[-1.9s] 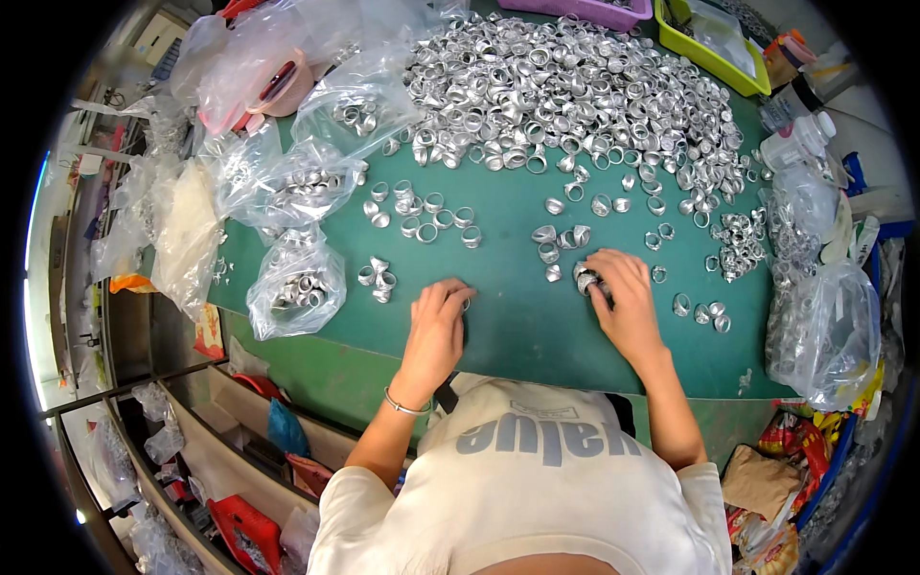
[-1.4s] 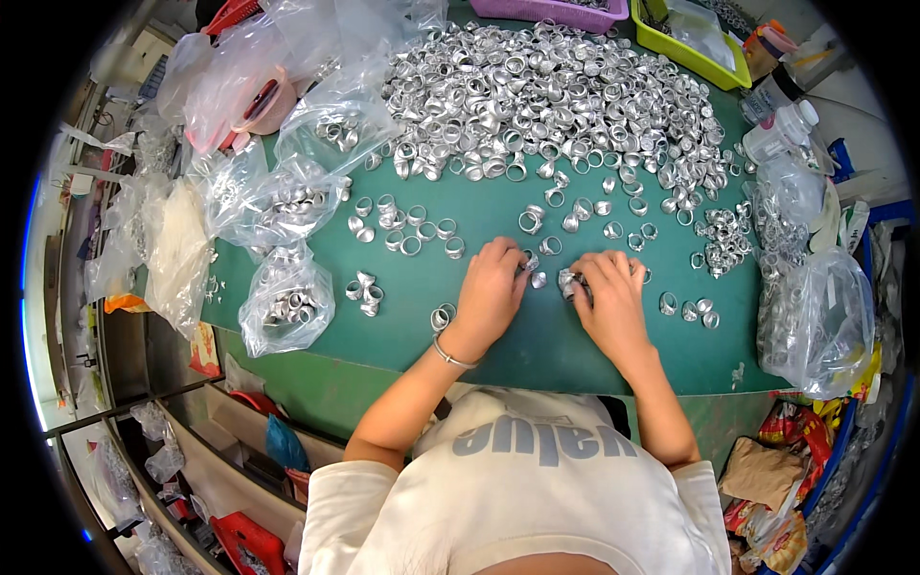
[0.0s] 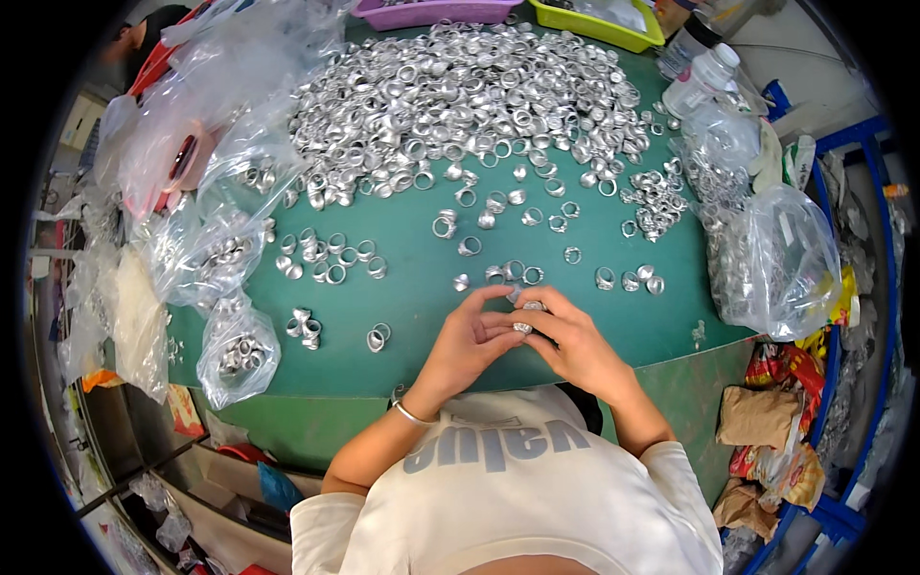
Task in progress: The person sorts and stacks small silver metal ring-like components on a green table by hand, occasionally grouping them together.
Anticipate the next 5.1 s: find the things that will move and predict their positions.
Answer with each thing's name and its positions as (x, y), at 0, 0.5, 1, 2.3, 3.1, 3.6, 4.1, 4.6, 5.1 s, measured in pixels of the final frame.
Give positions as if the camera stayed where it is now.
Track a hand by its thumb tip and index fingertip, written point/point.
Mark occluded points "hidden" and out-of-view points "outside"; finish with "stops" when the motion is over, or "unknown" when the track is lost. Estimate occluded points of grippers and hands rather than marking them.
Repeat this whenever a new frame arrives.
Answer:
silver signet ring: (522, 328) (513, 296) stops
silver signet ring: (532, 306) (672, 293) hidden hidden hidden hidden (689, 293) stops
silver signet ring: (494, 273) (494, 273) (494, 273) (494, 273) (494, 273) (494, 273) (485, 274) (506, 295) (447, 311)
silver signet ring: (533, 275) (533, 275) (533, 275) (533, 275) (533, 275) (533, 275) (515, 269) (527, 293) (483, 283)
silver signet ring: (645, 272) (645, 272) (644, 275) (649, 289) (656, 291) (641, 276) stops
left hand: (517, 334)/(513, 291) (492, 312)/(493, 278) (496, 315)/(498, 279) (489, 313)/(490, 281) (489, 312)/(491, 282) (492, 312)/(491, 272) (487, 291)/(485, 266) (495, 304)/(493, 279) (431, 319)/(430, 300)
right hand: (526, 340)/(513, 319) (669, 305)/(672, 270) (642, 287)/(652, 264) (670, 269)/(671, 272) (667, 270)/(650, 303) (629, 276)/(651, 279) (529, 282)/(509, 256) (525, 311)/(518, 275) (489, 295)/(475, 272)

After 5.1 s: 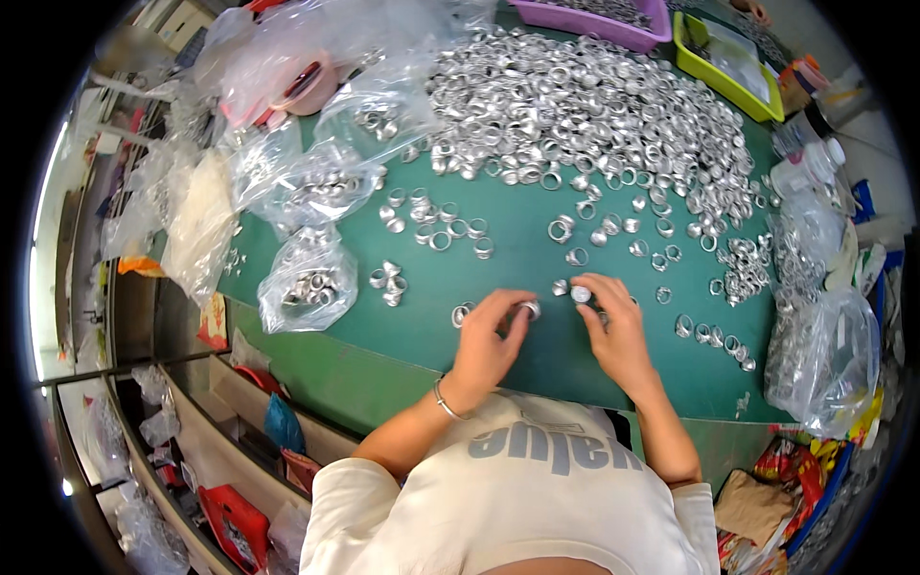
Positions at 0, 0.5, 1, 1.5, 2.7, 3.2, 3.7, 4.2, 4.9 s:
silver signet ring: (559, 287) (559, 287) (559, 287) (559, 287) (559, 287) (560, 294) (560, 301) (525, 279) hidden
silver signet ring: (530, 309) (445, 269) hidden hidden (408, 297) (400, 298) stops
silver signet ring: (579, 293) (605, 319) (605, 319) (605, 319) (605, 319) (601, 318) (594, 311) (602, 312) (591, 320)
left hand: (521, 312)/(526, 293) (444, 275)/(442, 260) (499, 301)/(497, 275) (438, 330)/(433, 309) (427, 289)/(410, 269) (557, 297)/(565, 279) (558, 300)/(565, 293) (521, 282)/(531, 272) (365, 211)/(361, 209)
right hand: (582, 307)/(577, 280) (492, 279)/(470, 254) (522, 304)/(514, 280) (524, 305)/(513, 291) (601, 292)/(603, 274) (603, 326)/(605, 310) (609, 307)/(591, 312) (609, 308)/(598, 316) (593, 322)/(589, 323)

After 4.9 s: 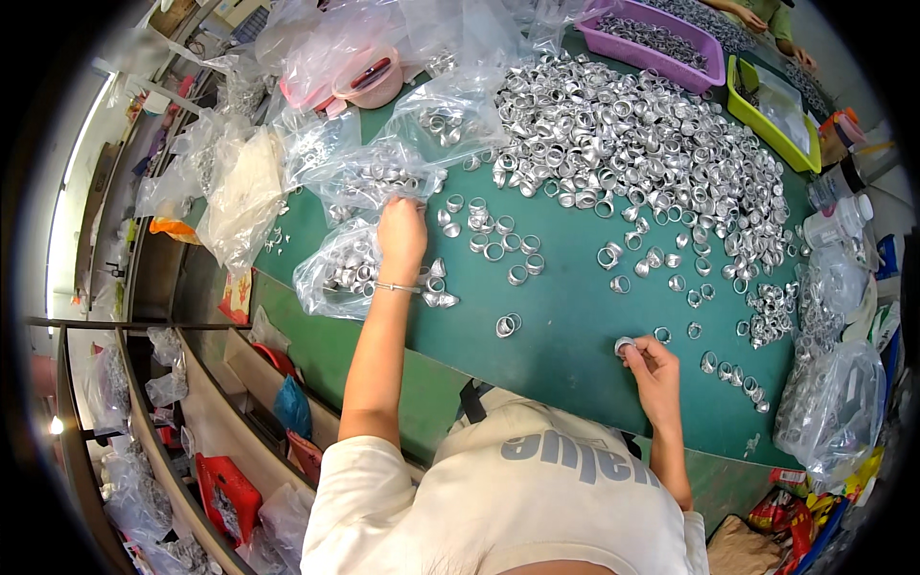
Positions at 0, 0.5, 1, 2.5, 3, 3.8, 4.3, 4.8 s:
silver signet ring: (624, 346) (627, 344) (623, 343) hidden (661, 334) (632, 316) (525, 332) hidden
silver signet ring: (608, 256) (608, 256) (608, 256) (608, 256) (608, 256) (598, 289) (491, 254) (592, 319)
left hand: (419, 211)/(416, 208) (441, 220)/(440, 201) (442, 187)/(428, 178) (458, 305)/(455, 281) (537, 304)/(549, 269) (591, 303)/(605, 276) (494, 272)/(490, 244) (585, 338)/(586, 304)
right hand: (626, 349)/(621, 350) (629, 347)/(625, 348) (625, 346)/(621, 348) (608, 356)/(608, 340) (642, 332)/(656, 306) (634, 328)/(632, 322) (536, 345)/(535, 337) (589, 337)/(598, 310)

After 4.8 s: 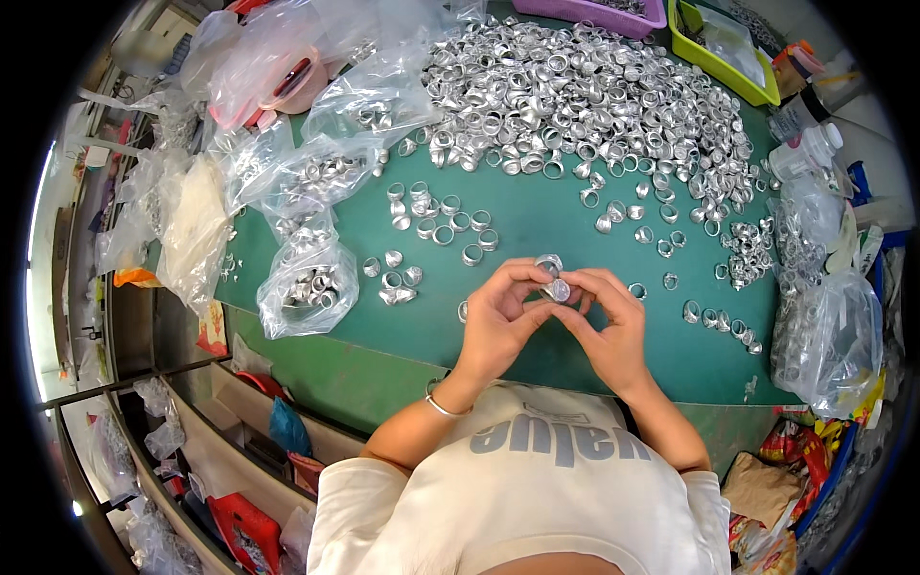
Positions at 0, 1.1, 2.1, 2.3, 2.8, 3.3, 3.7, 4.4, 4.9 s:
silver signet ring: (558, 289) (672, 303) hidden hidden hidden hidden hidden hidden hidden
left hand: (554, 309)/(549, 274) (659, 306)/(671, 295) (644, 315)/(658, 291) (627, 305)/(639, 281) (625, 273)/(646, 241) (617, 245)/(623, 211) (630, 224)/(640, 185) (613, 226)/(625, 188) (569, 264)/(586, 240)
right hand: (558, 307)/(563, 278) (679, 323)/(685, 307) (672, 322)/(673, 304) (677, 314)/(681, 296) (657, 275)/(671, 245) (703, 261)/(717, 249) (653, 193)/(682, 171) (625, 202)/(649, 180) (608, 290)/(605, 255)

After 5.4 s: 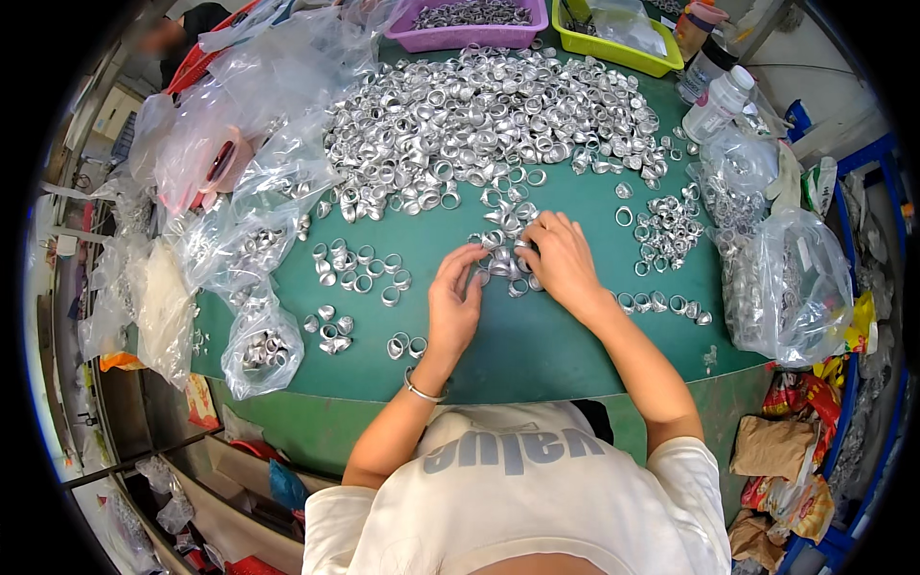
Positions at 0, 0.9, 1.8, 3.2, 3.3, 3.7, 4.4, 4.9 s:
silver signet ring: (482, 275) (498, 312) (397, 284) (487, 333) (491, 330) (499, 324) (512, 333) (516, 330)
silver signet ring: hidden (537, 280) (537, 280) (537, 280) (538, 280) (526, 318) (597, 322) (597, 322)
left hand: (481, 278)/(483, 251) (504, 327)/(504, 302) (406, 297)/(395, 280) (498, 343)/(495, 319) (499, 341)/(494, 317) (507, 341)/(503, 307) (511, 347)/(509, 316) (514, 343)/(515, 318)
right hand: (524, 252)/(530, 241) (554, 298)/(556, 285) (573, 292)/(578, 283) (553, 289)/(558, 282) (545, 283)/(554, 276) (538, 307)/(524, 319) (520, 331)/(515, 331) (595, 291)/(595, 276)

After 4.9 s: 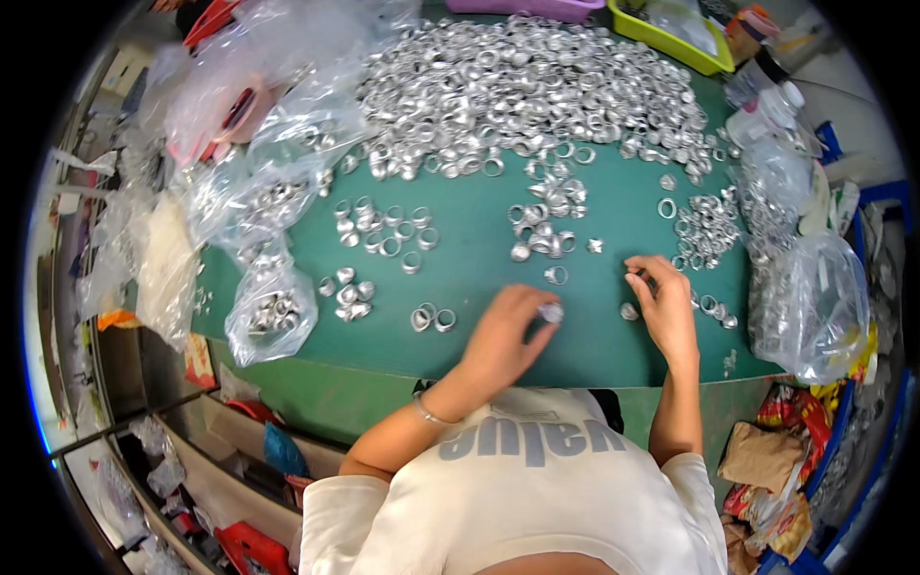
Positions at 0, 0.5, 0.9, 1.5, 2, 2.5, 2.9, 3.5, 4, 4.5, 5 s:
silver signet ring: (552, 312) (585, 303) (608, 296) (608, 296) (608, 296) (608, 296) (608, 296) (608, 296) (608, 296) (608, 296) hidden
ornate silver ring: hidden hidden hidden (580, 206) (613, 217) (702, 223) (706, 220) hidden hidden hidden hidden
silver signet ring: hidden hidden hidden hidden (590, 223) (590, 223) (590, 223) (572, 252) (552, 274) (577, 281) (637, 292)
silver ring: hidden hidden hidden hidden hidden hidden hidden hidden (560, 210) (630, 250) (636, 274)
left hand: (547, 324)/(552, 299) (616, 315)/(644, 285) (558, 300)/(570, 270) (554, 276)/(561, 246) (545, 275)/(554, 250) (544, 276)/(552, 251) (545, 279)/(552, 244) (563, 277)/(565, 236) (556, 288)/(559, 262) (576, 295)/(580, 263) (619, 301)/(629, 273)
right hand: (631, 280)/(633, 265) (663, 285)/(662, 273) (598, 255)/(598, 240) (586, 214)/(585, 189) (615, 224)/(605, 215) (703, 232)/(697, 213) (709, 232)/(706, 209) (580, 255)/(574, 255) (560, 223)/(567, 195) (627, 262)/(637, 238) (654, 283)/(651, 270)

